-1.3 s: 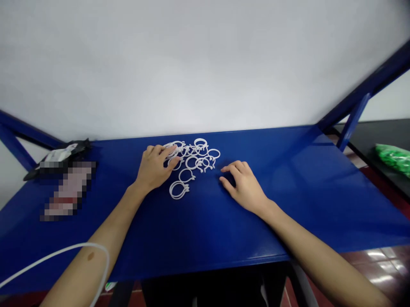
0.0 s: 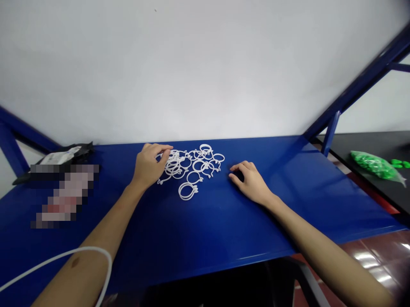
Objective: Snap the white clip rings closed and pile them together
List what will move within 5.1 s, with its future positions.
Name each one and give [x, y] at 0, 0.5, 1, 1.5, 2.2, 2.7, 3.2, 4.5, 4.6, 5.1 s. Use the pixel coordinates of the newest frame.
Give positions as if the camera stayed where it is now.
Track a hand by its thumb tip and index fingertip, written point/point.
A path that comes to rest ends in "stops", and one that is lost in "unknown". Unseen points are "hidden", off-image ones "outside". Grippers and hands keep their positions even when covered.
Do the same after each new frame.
white clip ring: [187, 190] [186, 188] [176, 179] [208, 187] [218, 189] [216, 190] [217, 194] [255, 162] stops
white clip ring: [186, 193] [185, 190] [176, 186] stops
left hand: [168, 149]/[173, 149] [193, 192]/[192, 185] [185, 176]/[186, 176] [211, 182]/[213, 178] [216, 188]/[216, 187] [216, 189]/[216, 191] [214, 189]/[219, 195] [213, 188]/[219, 185] [213, 188]/[220, 184] [216, 192]/[222, 183]
right hand: [231, 174]/[230, 171] [230, 176]/[229, 171] [229, 179]/[228, 173] [218, 192]/[216, 186] [221, 186]/[219, 185] [222, 192]/[217, 192] [221, 197]/[216, 197] [220, 191]/[220, 194] stops

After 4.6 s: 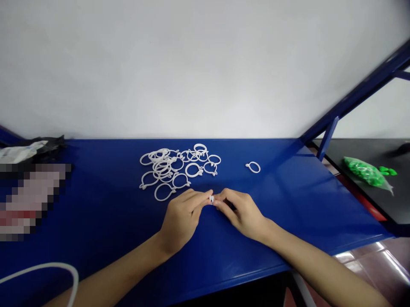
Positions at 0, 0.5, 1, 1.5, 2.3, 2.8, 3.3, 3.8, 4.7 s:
white clip ring: [211, 200] [214, 199] [245, 165] [249, 162] stops
white clip ring: [215, 159] [215, 159] [215, 159] [217, 168] [206, 191] [206, 198] [246, 161] stops
white clip ring: [210, 168] [210, 168] [210, 168] [210, 168] [210, 168] [210, 168] [210, 168] [218, 172] [206, 195]
left hand: [208, 197]/[215, 193] [211, 201]/[219, 191] [213, 209]/[216, 196] [210, 203]/[216, 191] [203, 191]/[208, 187] [198, 199]/[213, 192] [207, 197]/[214, 188] [213, 209]/[218, 206] [201, 193]/[208, 193]
right hand: [216, 203]/[215, 206] [217, 201]/[216, 204] [239, 167]/[238, 161] [220, 174]/[217, 174] [210, 194]/[209, 192] [209, 203]/[210, 207] [242, 163]/[245, 163] [218, 178]/[215, 176] [210, 198]/[208, 200]

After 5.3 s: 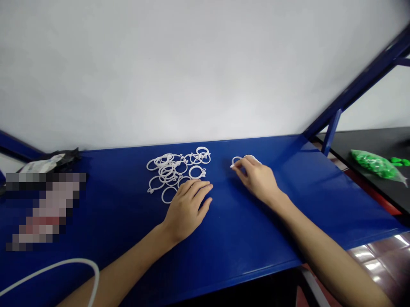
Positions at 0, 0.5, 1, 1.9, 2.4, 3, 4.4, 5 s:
white clip ring: [237, 163] [240, 167] [242, 170] stops
white clip ring: [202, 152] [202, 152] [215, 170] [213, 192] [211, 203] [241, 161] [246, 164] [246, 164]
white clip ring: hidden hidden [203, 151] [203, 151] [203, 151] [203, 151] [207, 181] [208, 192]
left hand: [209, 196]/[215, 186] [212, 202]/[216, 196] [212, 201]/[216, 197] [209, 193]/[213, 193] [208, 199]/[214, 199] [216, 204]/[221, 198] [203, 192]/[208, 182] [203, 191]/[211, 188]
right hand: [235, 167]/[236, 168] [220, 176]/[215, 167] [217, 176]/[217, 175] [217, 196]/[216, 192] [215, 205]/[214, 208] [240, 166]/[240, 166] [211, 190]/[210, 188] [211, 195]/[209, 195]

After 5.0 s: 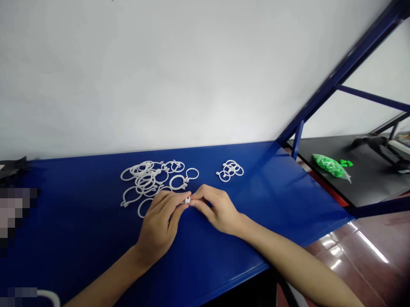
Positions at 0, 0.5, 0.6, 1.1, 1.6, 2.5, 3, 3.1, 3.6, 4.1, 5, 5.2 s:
white clip ring: [188, 201] [188, 204] [195, 191] [235, 170] [234, 172] [234, 178] stops
white clip ring: [192, 174] [192, 174] [192, 174] [192, 174] [197, 174] [193, 202] [193, 203] [193, 204] [193, 203] [220, 167] [214, 174] [214, 174]
white clip ring: [177, 182] [177, 182] [177, 182] [177, 182] [177, 182] [177, 182] [177, 182] [177, 182] [177, 182] [177, 182] [195, 195] [194, 195]
white clip ring: [177, 183] [177, 183] [177, 183] [177, 183] [177, 183] [177, 183] [177, 183] [177, 183] [177, 183] [177, 183] [193, 197] [192, 197]
left hand: [184, 200]/[192, 196] [187, 199]/[193, 198] [191, 196]/[194, 185] [192, 198]/[192, 185] [197, 180]/[198, 179] [187, 195]/[188, 194] [190, 196]/[192, 193] [190, 197]/[193, 196] [191, 201]/[197, 202] [184, 194]/[184, 182] [186, 195]/[192, 196] [186, 194]/[190, 194]
right hand: [192, 203]/[190, 204] [190, 207]/[193, 209] [198, 195]/[201, 195] [233, 168]/[236, 172] [223, 171]/[219, 166] [196, 195]/[197, 194] [196, 200]/[197, 202] [195, 202]/[198, 204] [195, 206]/[197, 210] [218, 171]/[217, 172] [197, 198]/[199, 196] [197, 196]/[199, 195]

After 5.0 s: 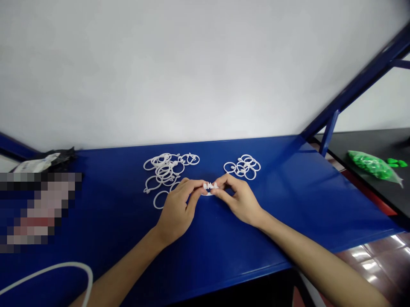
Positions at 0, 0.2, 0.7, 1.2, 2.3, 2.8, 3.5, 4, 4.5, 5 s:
white clip ring: [209, 188] [209, 188] [211, 189] [211, 189] [207, 186] [219, 186] [208, 192] [226, 169] [230, 167] [230, 167]
white clip ring: [208, 189] [207, 190] [209, 191] [209, 190] [201, 184] [195, 176] [199, 185] [199, 185] [200, 187] [207, 189]
left hand: [202, 188]/[207, 189] [201, 186]/[205, 187] [205, 190]/[207, 187] [208, 194]/[212, 193] [205, 190]/[205, 191] [196, 184]/[199, 179] [202, 189]/[206, 192] [198, 189]/[207, 179] [196, 192]/[200, 195] [202, 185]/[204, 183]
right hand: [211, 190]/[214, 189] [212, 189]/[214, 188] [214, 185]/[215, 187] [214, 188]/[216, 188] [206, 197]/[211, 192] [217, 183]/[219, 185] [212, 194]/[210, 196] [224, 174]/[225, 174] [239, 162]/[237, 160] [213, 188]/[210, 183]

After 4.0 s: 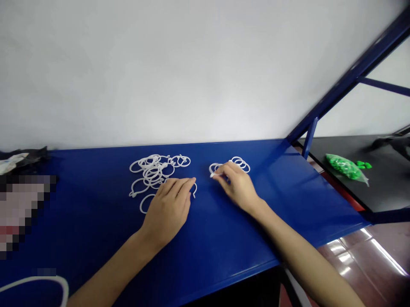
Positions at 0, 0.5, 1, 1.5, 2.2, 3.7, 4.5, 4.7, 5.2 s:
white clip ring: [190, 188] [190, 189] [197, 191] [198, 198] [197, 200] hidden hidden hidden hidden
white clip ring: [184, 161] [184, 161] [184, 161] [184, 161] [184, 161] [189, 164] [197, 187] [196, 191] [196, 197]
left hand: [188, 192]/[198, 181] [186, 195]/[191, 198] [193, 187]/[195, 185] [192, 195]/[195, 201] [194, 197]/[197, 204] [192, 193]/[193, 192] [191, 188]/[194, 190] [191, 189]/[194, 191] [191, 195]/[197, 199]
right hand: [215, 175]/[216, 176] [229, 164]/[227, 162] [203, 190]/[200, 185] [205, 199]/[202, 204] [204, 200]/[203, 207] [189, 169]/[190, 168] [199, 191]/[197, 185] [197, 191]/[195, 192] [198, 199]/[195, 201]

